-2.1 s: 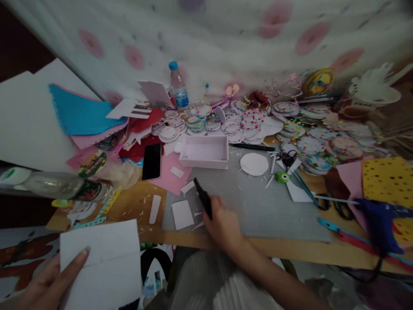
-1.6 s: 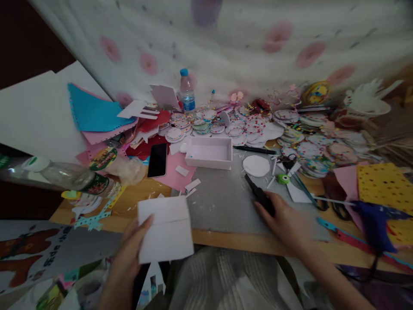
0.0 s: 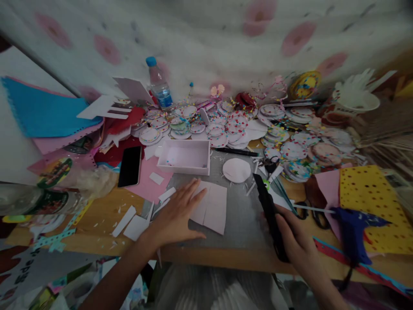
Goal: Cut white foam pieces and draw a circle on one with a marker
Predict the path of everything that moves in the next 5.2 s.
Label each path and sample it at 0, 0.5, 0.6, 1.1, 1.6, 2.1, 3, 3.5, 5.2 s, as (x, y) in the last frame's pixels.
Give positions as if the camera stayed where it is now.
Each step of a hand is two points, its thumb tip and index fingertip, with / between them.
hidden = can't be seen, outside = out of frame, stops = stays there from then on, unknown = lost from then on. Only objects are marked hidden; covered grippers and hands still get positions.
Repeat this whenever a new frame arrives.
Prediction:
large white foam square: (208, 205) (216, 209) (218, 211) (212, 213) stops
black utility knife: (270, 215) (250, 190) (239, 172) (231, 165) (231, 165) (231, 165) (215, 173) (222, 159) (219, 166)
black marker with green end: (236, 152) (236, 152) (236, 152) (236, 152) (236, 152) (230, 150) (234, 175) (263, 163) hidden
left hand: (203, 236)/(207, 190) (218, 240)/(214, 190) (221, 241)/(215, 193) (178, 200)/(180, 206) (163, 211)/(171, 220) (166, 218)/(174, 227) (213, 189)/(212, 173) (222, 178)/(219, 169) (209, 309)/outside
right hand: (272, 216)/(267, 207) (250, 201)/(246, 177) (240, 183)/(240, 162) (346, 213)/(346, 211) (274, 171)/(271, 172) (232, 163)/(234, 155) (243, 177)/(242, 175) (272, 170)/(272, 170) unknown

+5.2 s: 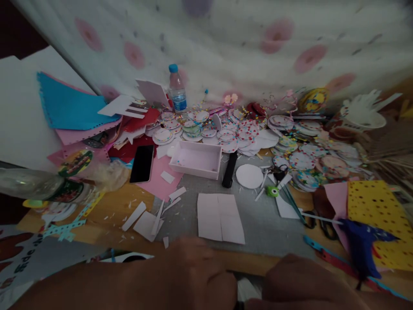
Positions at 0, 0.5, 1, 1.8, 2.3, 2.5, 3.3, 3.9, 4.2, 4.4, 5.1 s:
large white foam square: (219, 217) (219, 217) (223, 212) (223, 209) stops
black marker with green end: hidden hidden (289, 216) (266, 204) (252, 203) (251, 203) (244, 204) (238, 207) stops
black marker cap: hidden (164, 237) (234, 249) (209, 240) stops
left hand: (236, 293)/(209, 309) (169, 238)/(167, 249) (237, 254)/(241, 233) (212, 239)/(214, 224) stops

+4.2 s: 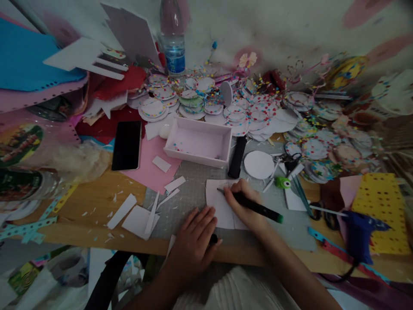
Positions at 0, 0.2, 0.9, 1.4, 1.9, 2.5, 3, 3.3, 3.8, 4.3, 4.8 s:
large white foam square: (230, 205) (230, 205) (230, 205) (230, 205) (232, 208) (230, 208) (230, 208) (231, 208) (243, 215) stops
black marker with green end: (252, 206) (254, 203) (254, 205) (269, 207) (274, 213) (261, 212) (263, 212) (270, 214) (307, 260) (306, 278) (330, 309)
black marker cap: (214, 239) (214, 239) (213, 238) (213, 238) (215, 248) (216, 241) (216, 241) (213, 234) (232, 242) (247, 276) hidden
left hand: (216, 239)/(219, 221) (216, 239)/(219, 221) (215, 239)/(218, 222) (214, 240)/(218, 222) (219, 251)/(224, 230) (219, 243)/(223, 223) (219, 243)/(224, 223) (216, 234)/(221, 222) (236, 246)/(238, 237) (260, 289)/(228, 266) (256, 287)/(236, 287)
right hand: (227, 190)/(237, 198) (226, 191)/(237, 199) (228, 204)/(238, 208) (239, 205)/(252, 211) (248, 199)/(251, 194) (238, 198)/(239, 198) (240, 198)/(242, 200) (248, 199)/(249, 193) (271, 240)/(259, 245) (273, 257)/(262, 269) outside

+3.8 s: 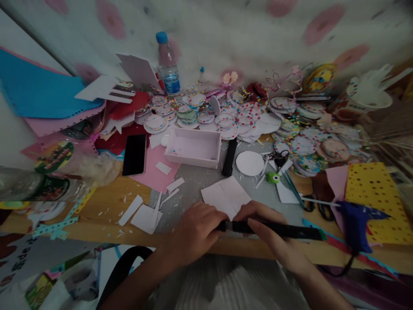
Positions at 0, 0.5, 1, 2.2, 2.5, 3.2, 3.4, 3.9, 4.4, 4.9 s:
black marker with green end: (276, 230) (277, 246) (290, 264) (245, 274) (342, 210) (293, 222) (280, 214) (256, 207) (250, 212) (246, 212)
black marker cap: (221, 226) (231, 249) hidden hidden hidden hidden hidden hidden hidden hidden
black marker cap: hidden hidden hidden (224, 280) (154, 230) (210, 217) (216, 232) (210, 232) (208, 228) (208, 228)
left hand: (225, 229)/(227, 222) (240, 258)/(216, 243) (238, 257)/(222, 260) (226, 306)/(197, 272) (166, 226)/(160, 237) (222, 229)/(211, 218) (225, 237)/(220, 232) (212, 228)/(217, 214) (209, 226)/(214, 210) (210, 227)/(214, 210)
right hand: (249, 218)/(240, 224) (250, 231)/(245, 246) (263, 259)/(259, 270) (273, 270)/(290, 286) (328, 214)/(328, 198) (266, 204)/(274, 203) (267, 200)/(260, 198) (235, 195)/(236, 191) (230, 200)/(230, 197) (229, 200)/(226, 196)

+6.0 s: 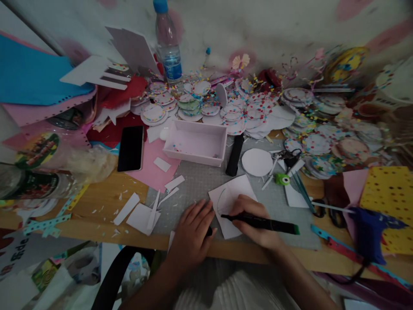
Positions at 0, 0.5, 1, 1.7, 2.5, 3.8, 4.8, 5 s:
black marker with green end: (261, 223) (260, 223) (273, 210) (279, 199) (254, 226) (257, 221) (252, 221) (247, 222)
black marker cap: (208, 231) (208, 231) (188, 203) (213, 245) (209, 245) stops
left hand: (211, 230)/(216, 213) (210, 230)/(217, 213) (195, 204)/(201, 193) (215, 244)/(224, 227) (209, 245)/(221, 228) (207, 241)/(222, 228) stops
right hand: (233, 217)/(233, 221) (233, 219)/(233, 223) (247, 215)/(248, 217) (255, 188)/(253, 186) (232, 218)/(231, 218) (241, 202)/(241, 202) (235, 203)/(235, 203) (231, 205)/(229, 203)

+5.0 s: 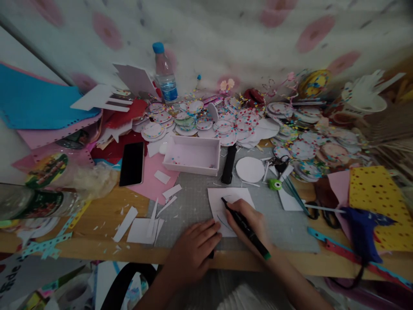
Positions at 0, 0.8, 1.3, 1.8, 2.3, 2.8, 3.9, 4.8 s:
black marker with green end: (246, 228) (253, 227) (273, 229) (257, 227) (259, 227) (263, 231) (277, 221) (277, 221)
left hand: (209, 252)/(222, 237) (207, 252)/(222, 237) (212, 257)/(224, 244) (210, 258)/(225, 245) (209, 257)/(225, 245) (209, 256)/(225, 244) (224, 254)/(236, 243) (224, 253)/(236, 243)
right hand: (229, 213)/(227, 210) (230, 220)/(230, 222) (247, 211)/(248, 210) (238, 212)/(236, 208) (241, 210)/(239, 209) (246, 209)/(246, 212) (256, 209)/(251, 207) (258, 209)/(250, 206)

